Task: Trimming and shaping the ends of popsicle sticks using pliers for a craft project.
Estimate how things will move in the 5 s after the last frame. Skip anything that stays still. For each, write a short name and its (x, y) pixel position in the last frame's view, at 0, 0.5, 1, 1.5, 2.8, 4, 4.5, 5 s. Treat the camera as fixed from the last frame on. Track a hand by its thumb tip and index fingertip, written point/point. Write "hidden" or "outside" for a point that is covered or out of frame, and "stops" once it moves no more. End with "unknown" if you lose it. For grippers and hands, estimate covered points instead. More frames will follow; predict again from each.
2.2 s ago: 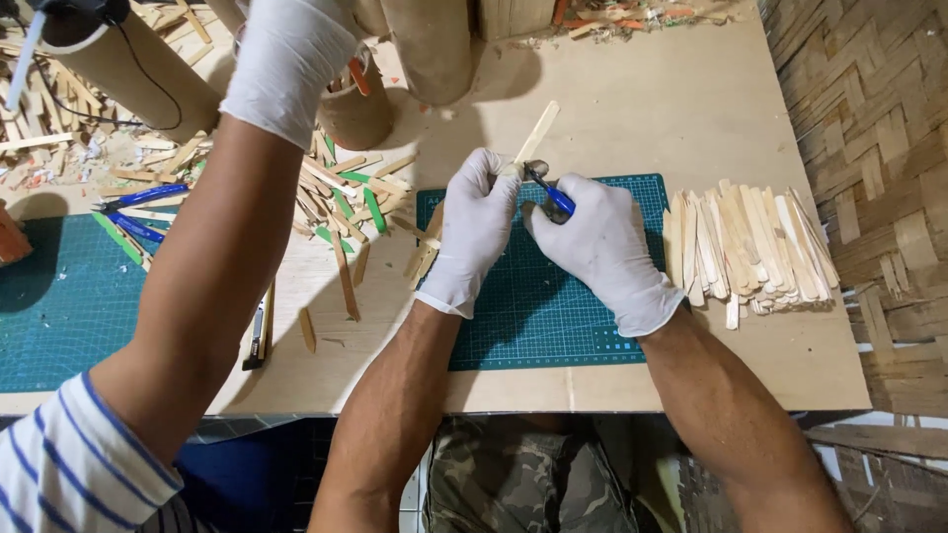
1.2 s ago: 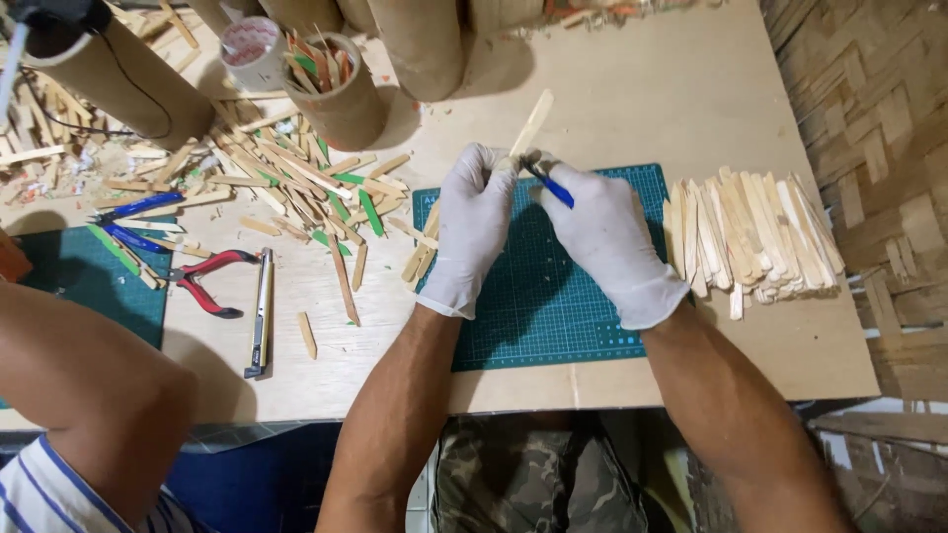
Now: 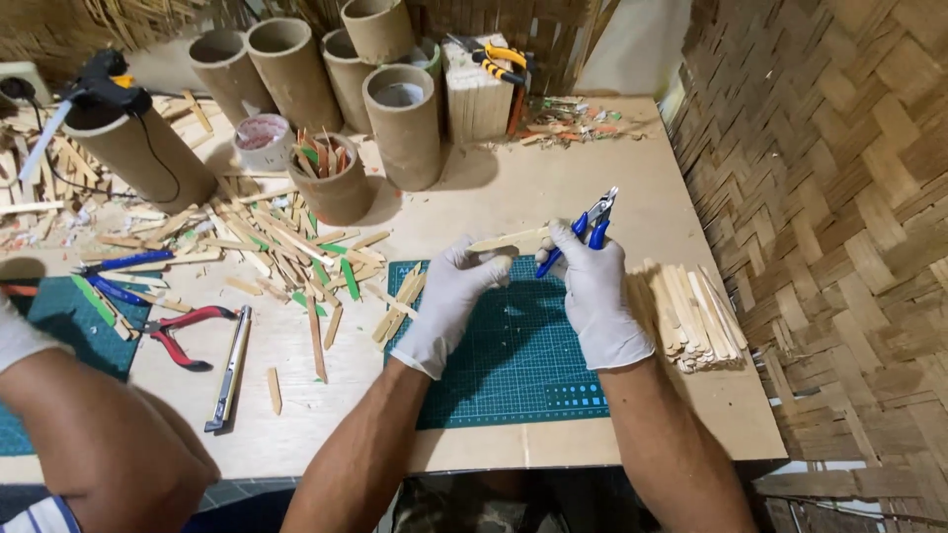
blue-handled cutting pliers: (590, 227) (552, 242) (550, 242) (579, 225) (517, 262) stops
plain wooden popsicle stick: (510, 238) (478, 240) (501, 260) (533, 248) (490, 208) (501, 214) stops
left hand: (525, 260)/(506, 252) (488, 246)/(488, 244) (502, 267)/(499, 273) (530, 278)/(536, 270) (475, 243)/(484, 239) (489, 245)/(496, 237) stops
right hand: (547, 218)/(553, 229) (514, 233)/(518, 239) (500, 250)/(514, 245) (531, 230)/(545, 241) (501, 258)/(507, 251) (502, 261)/(509, 282) (511, 262)/(517, 287) (504, 255)/(521, 284)

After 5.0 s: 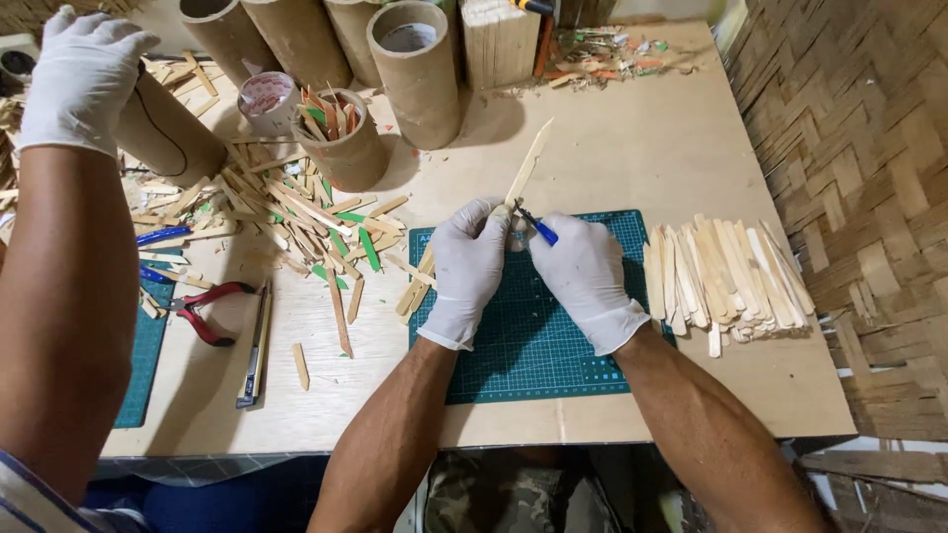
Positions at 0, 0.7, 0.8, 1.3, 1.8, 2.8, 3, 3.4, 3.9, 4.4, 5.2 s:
blue-handled cutting pliers: (542, 230) (549, 228) (559, 227) (645, 173) (631, 173) (559, 225) (551, 226) (551, 227) (549, 228) stops
plain wooden popsicle stick: (524, 167) (530, 168) (526, 168) (572, 202) (562, 210) (509, 194) stops
left hand: (509, 208)/(516, 198) (513, 207)/(523, 201) (511, 207)/(520, 200) (540, 238)/(550, 230) (551, 233)/(552, 212) (512, 209)/(512, 212) stops
right hand: (532, 219)/(551, 250) (533, 235)/(544, 244) (543, 235)/(555, 253) (591, 169)/(600, 182) (580, 178)/(592, 189) (545, 217)/(551, 248) (542, 224)/(542, 237) (540, 223)/(544, 250) (539, 223)/(541, 245) (540, 224)/(538, 240) (534, 225)/(536, 239)

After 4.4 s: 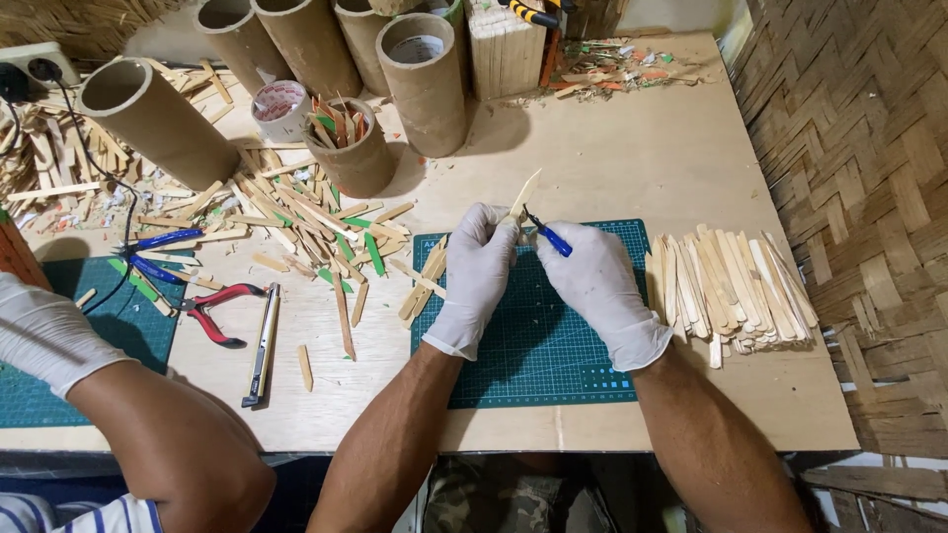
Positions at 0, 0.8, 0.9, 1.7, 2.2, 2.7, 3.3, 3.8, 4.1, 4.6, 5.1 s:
blue-handled cutting pliers: (551, 237) (548, 239) (547, 238) (543, 236) (567, 225) (607, 195) (620, 199) (609, 202) (587, 210) (573, 238) (570, 240)
plain wooden popsicle stick: (517, 203) (516, 203) (516, 203) (516, 202) (518, 200) (552, 229) (531, 207) (523, 210) (493, 197) (504, 209) (504, 210)
left hand: (517, 226)/(520, 223) (515, 223)/(517, 225) (514, 225)/(517, 227) (515, 225)/(518, 226) (517, 221)/(517, 223) (539, 247)/(543, 243) (542, 215)/(533, 200) (539, 211)/(537, 200) (502, 200)/(500, 197) (514, 209)/(511, 203) (520, 210)/(518, 211)
right hand: (544, 231)/(542, 246) (538, 231)/(540, 245) (537, 231)/(540, 246) (539, 232)/(545, 249) (547, 230)/(555, 242) (560, 214)/(573, 219) (575, 186)/(580, 196) (561, 196)/(569, 203) (541, 215)/(551, 229) (555, 249)/(559, 242) (554, 250)/(556, 245)

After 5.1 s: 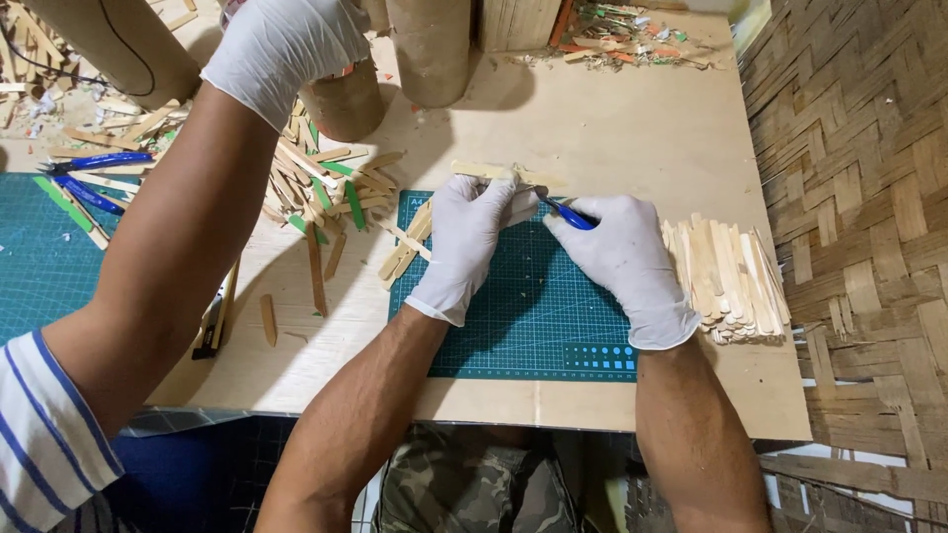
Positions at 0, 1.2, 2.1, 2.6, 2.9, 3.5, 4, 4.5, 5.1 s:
blue-handled cutting pliers: (569, 215) (568, 210) (612, 175) (579, 185) (565, 185) (616, 168) (655, 167) (620, 184) (571, 204)
plain wooden popsicle stick: (505, 173) (512, 179) (518, 178) (521, 173) (513, 157) (557, 179) (566, 169) (542, 174) (500, 156)
left hand: (522, 176)/(520, 176) (523, 185)/(522, 171) (521, 183)/(526, 178) (536, 185)/(534, 189) (545, 183)/(541, 181) (542, 213)/(547, 212) (548, 194)/(537, 155) (550, 180)/(547, 176) (489, 155)/(485, 169)
right hand: (551, 223)/(553, 218) (558, 213)/(566, 221) (570, 180)/(577, 193) (538, 190)/(547, 188) (522, 184)/(532, 193) (567, 171)/(580, 174) (610, 146)/(618, 163) (589, 158)/(590, 171) (536, 212)/(552, 227)

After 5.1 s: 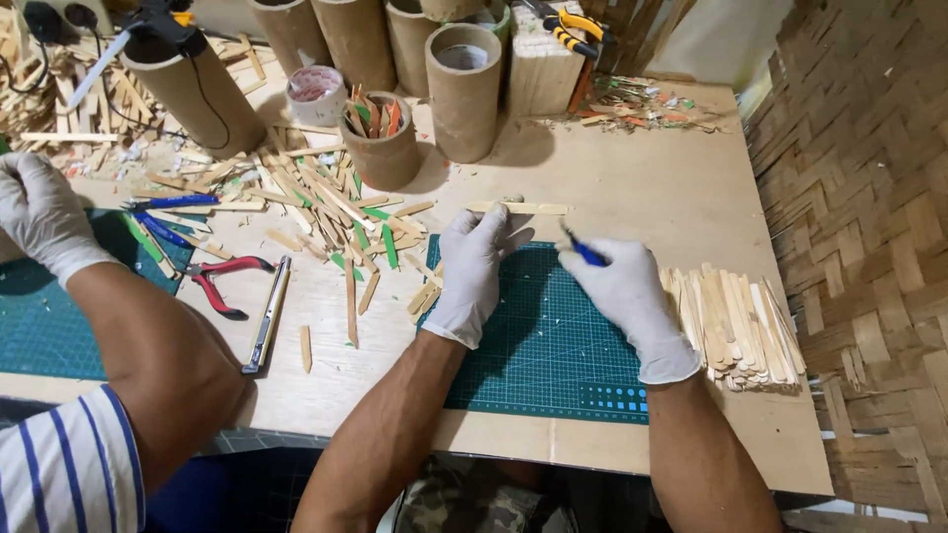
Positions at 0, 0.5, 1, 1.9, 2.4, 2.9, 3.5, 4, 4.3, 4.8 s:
blue-handled cutting pliers: (585, 252) (574, 259) (574, 258) (573, 257) (572, 260) (572, 257) (616, 232) (614, 226) (617, 224) (599, 229)
plain wooden popsicle stick: (520, 207) (542, 225) (543, 223) (543, 228) (541, 229) (542, 229) (522, 215) (546, 221) (546, 217) (529, 224)
left hand: (510, 206)/(506, 218) (534, 218)/(529, 228) (534, 220)/(529, 229) (537, 226)/(531, 231) (538, 227)/(532, 232) (536, 229)/(528, 232) (514, 214)/(513, 218) (537, 221)/(532, 223) (549, 232)/(548, 210) (538, 225)/(530, 203)
right hand: (553, 258)/(567, 272) (561, 265)/(563, 274) (558, 261)/(567, 279) (558, 257)/(564, 266) (560, 261)/(562, 266) (563, 260)/(571, 277) (586, 245)/(593, 262) (571, 232)/(586, 245) (576, 230)/(588, 238) (562, 243)/(575, 246)

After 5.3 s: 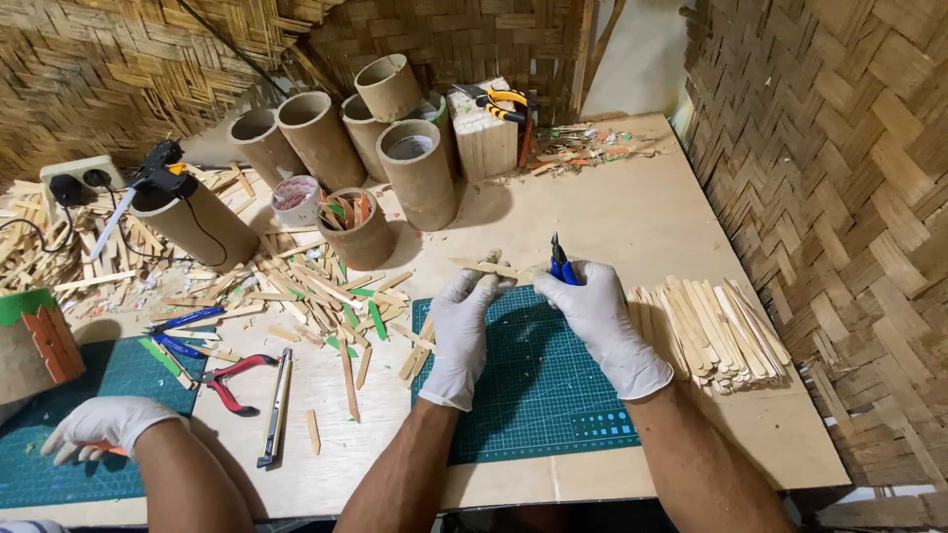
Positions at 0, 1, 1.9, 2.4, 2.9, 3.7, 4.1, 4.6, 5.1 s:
blue-handled cutting pliers: (560, 265) (567, 262) (593, 263) (566, 276) (554, 301) stops
plain wooden popsicle stick: (496, 269) (516, 268) (544, 265) (507, 255) (530, 281) stops
left hand: (502, 276)/(496, 263) (518, 289)/(527, 288) (522, 280)/(525, 281) (485, 274)/(485, 275) (507, 291)/(503, 292) (509, 296)/(508, 295) stops
right hand: (526, 277)/(543, 285) (518, 265)/(538, 271) (553, 253)/(560, 261) (531, 290)/(541, 297) (530, 323)/(538, 303) (532, 328)/(540, 309) (527, 327)/(537, 308) (530, 328)/(542, 307) (518, 327)/(544, 272)

